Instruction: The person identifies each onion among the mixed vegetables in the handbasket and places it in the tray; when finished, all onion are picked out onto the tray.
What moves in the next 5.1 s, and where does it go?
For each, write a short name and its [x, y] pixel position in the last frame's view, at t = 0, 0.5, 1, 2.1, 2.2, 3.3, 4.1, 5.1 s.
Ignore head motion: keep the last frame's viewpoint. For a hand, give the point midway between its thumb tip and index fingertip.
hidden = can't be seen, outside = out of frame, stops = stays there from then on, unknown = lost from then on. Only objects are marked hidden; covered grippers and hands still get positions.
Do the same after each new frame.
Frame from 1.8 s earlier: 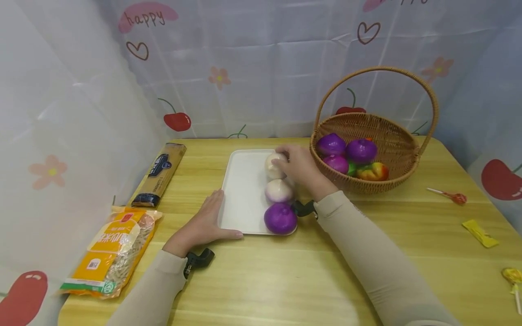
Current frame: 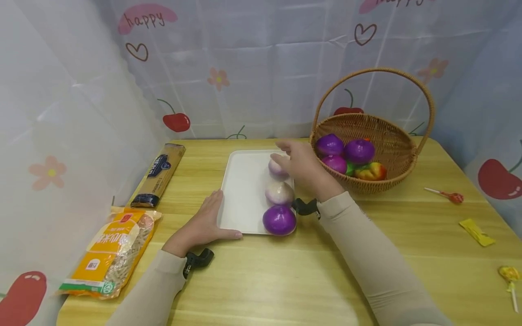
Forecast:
right hand: [276, 149] [303, 134] [345, 121] [364, 118] [364, 119] [359, 127] [357, 132] [355, 143]

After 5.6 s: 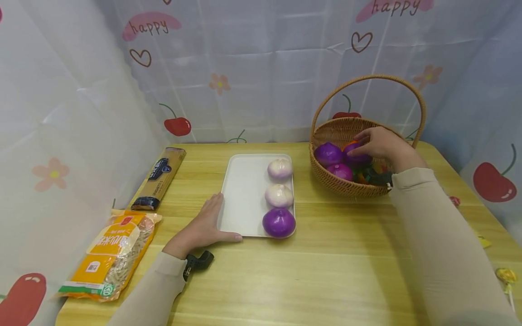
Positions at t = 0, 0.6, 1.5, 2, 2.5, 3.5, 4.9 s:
round purple onion: [358, 154] [358, 153] [355, 144] [330, 137] [276, 172] [245, 207] [248, 212]
right hand: [353, 148] [354, 149] [352, 137] [327, 131] [274, 167] [240, 204] [247, 192]

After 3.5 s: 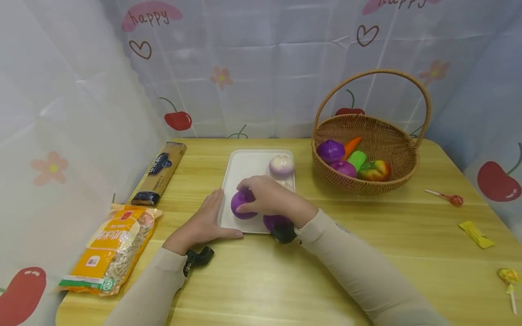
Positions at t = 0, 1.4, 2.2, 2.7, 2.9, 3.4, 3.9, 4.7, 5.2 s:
right hand: [240, 201] [247, 188] [300, 136] [328, 126] [336, 124] [338, 123] [336, 128] [333, 129] [332, 132]

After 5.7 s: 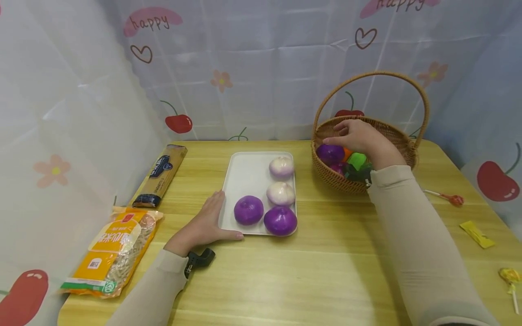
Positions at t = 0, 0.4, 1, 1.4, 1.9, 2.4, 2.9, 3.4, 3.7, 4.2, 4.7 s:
pointed purple onion: [330, 153] [330, 153] [330, 153] [330, 153] [329, 152] [329, 153] [329, 148] [331, 139] [322, 136] [281, 157] [257, 174]
right hand: [331, 135] [329, 137] [327, 140] [327, 142] [327, 147] [328, 147] [329, 143] [330, 135] [322, 132] [280, 153] [256, 172]

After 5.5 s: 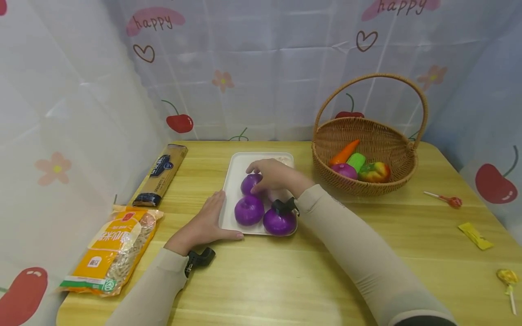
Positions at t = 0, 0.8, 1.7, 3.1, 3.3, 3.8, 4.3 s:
right hand: [252, 182] [259, 172] [330, 136] [349, 142] [348, 143] [346, 145] [344, 147]

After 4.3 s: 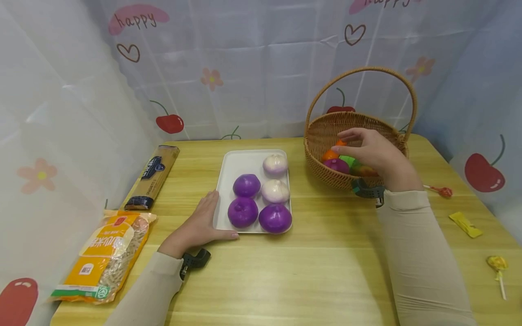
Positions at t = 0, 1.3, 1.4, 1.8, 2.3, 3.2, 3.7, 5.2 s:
right hand: [336, 143] [334, 151] [334, 151] [334, 153] [333, 156] [333, 160] stops

